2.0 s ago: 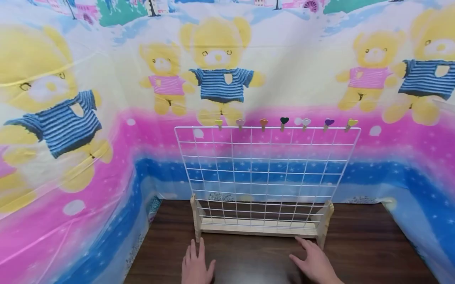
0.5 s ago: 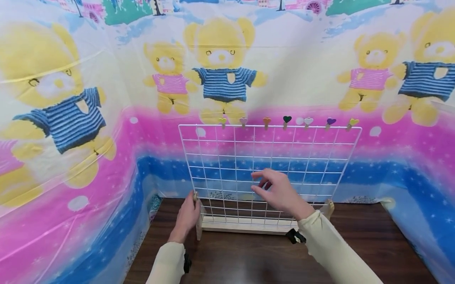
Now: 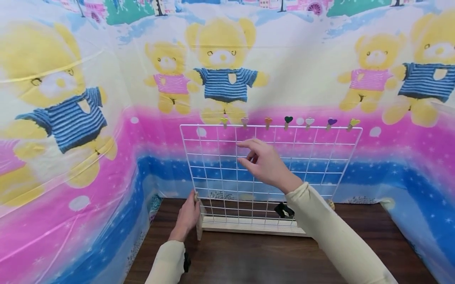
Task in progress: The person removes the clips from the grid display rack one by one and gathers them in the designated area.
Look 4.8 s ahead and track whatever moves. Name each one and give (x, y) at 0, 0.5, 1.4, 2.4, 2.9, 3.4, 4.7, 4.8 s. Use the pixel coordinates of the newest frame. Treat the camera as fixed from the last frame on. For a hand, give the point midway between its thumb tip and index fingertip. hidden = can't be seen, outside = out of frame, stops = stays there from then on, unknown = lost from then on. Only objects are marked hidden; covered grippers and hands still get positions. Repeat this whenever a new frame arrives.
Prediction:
yellow heart clip: (225, 121) (225, 121) (225, 122) (225, 117) (231, 139) (249, 171) (292, 236) (291, 239)
right hand: (232, 154) (219, 124) (217, 122) (219, 117) (224, 139) (242, 168) (283, 229) (282, 232)

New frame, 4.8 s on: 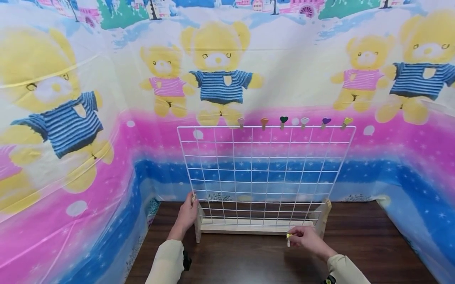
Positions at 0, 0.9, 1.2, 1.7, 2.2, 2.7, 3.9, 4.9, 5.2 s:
yellow heart clip: (289, 238) (271, 255) stops
right hand: (280, 232) (264, 248) (261, 248) (261, 248) (262, 244) (264, 229) (247, 152) (232, 122) (232, 122)

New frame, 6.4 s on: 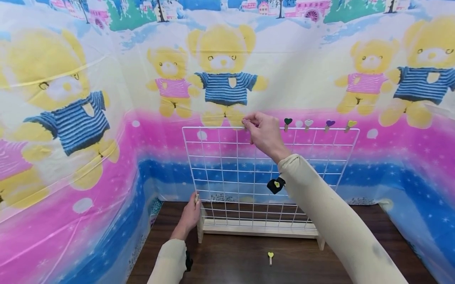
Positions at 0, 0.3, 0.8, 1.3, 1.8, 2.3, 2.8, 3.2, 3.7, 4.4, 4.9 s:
pink heart clip: (245, 123) (241, 123) (242, 124) (258, 156) (270, 197) (280, 231) (282, 248) (282, 255) stops
right hand: (237, 123) (233, 123) (235, 123) (248, 153) (260, 194) (269, 226) (273, 240) (273, 247) (272, 248) (272, 248) (274, 244)

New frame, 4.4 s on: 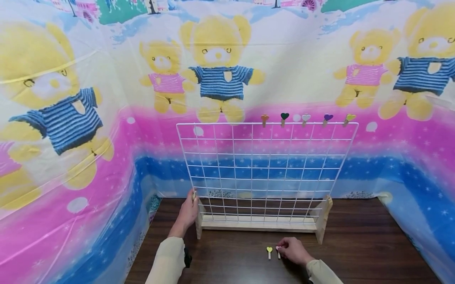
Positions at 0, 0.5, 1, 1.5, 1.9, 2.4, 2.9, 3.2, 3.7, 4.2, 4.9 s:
orange heart clip: (265, 119) (265, 119) (265, 119) (265, 119) (265, 119) (265, 119) (265, 119) (265, 119) (265, 120) (265, 116) (271, 145)
right hand: (270, 243) (272, 239) (273, 221) (270, 193) (268, 163) (261, 129) (257, 119) (255, 119) (255, 123) (256, 118) (262, 144)

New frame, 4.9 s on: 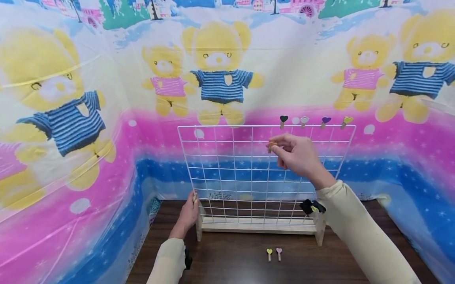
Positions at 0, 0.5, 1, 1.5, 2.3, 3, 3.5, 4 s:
orange heart clip: (271, 147) (278, 183) (284, 211) (289, 237) (289, 251) stops
right hand: (261, 146) (269, 182) (273, 208) (278, 230) (280, 244) stops

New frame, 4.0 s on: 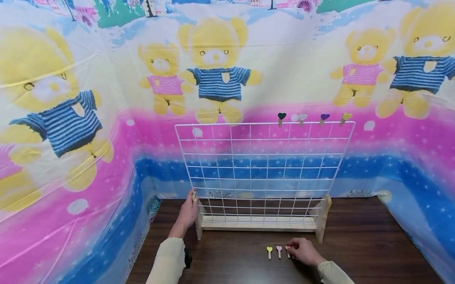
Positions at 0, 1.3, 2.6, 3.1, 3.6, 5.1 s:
dark green heart clip: (282, 117) (282, 117) (282, 117) (282, 117) (281, 119) (287, 157)
right hand: (279, 243) (282, 196) (274, 118) (271, 116) (270, 117) (276, 154)

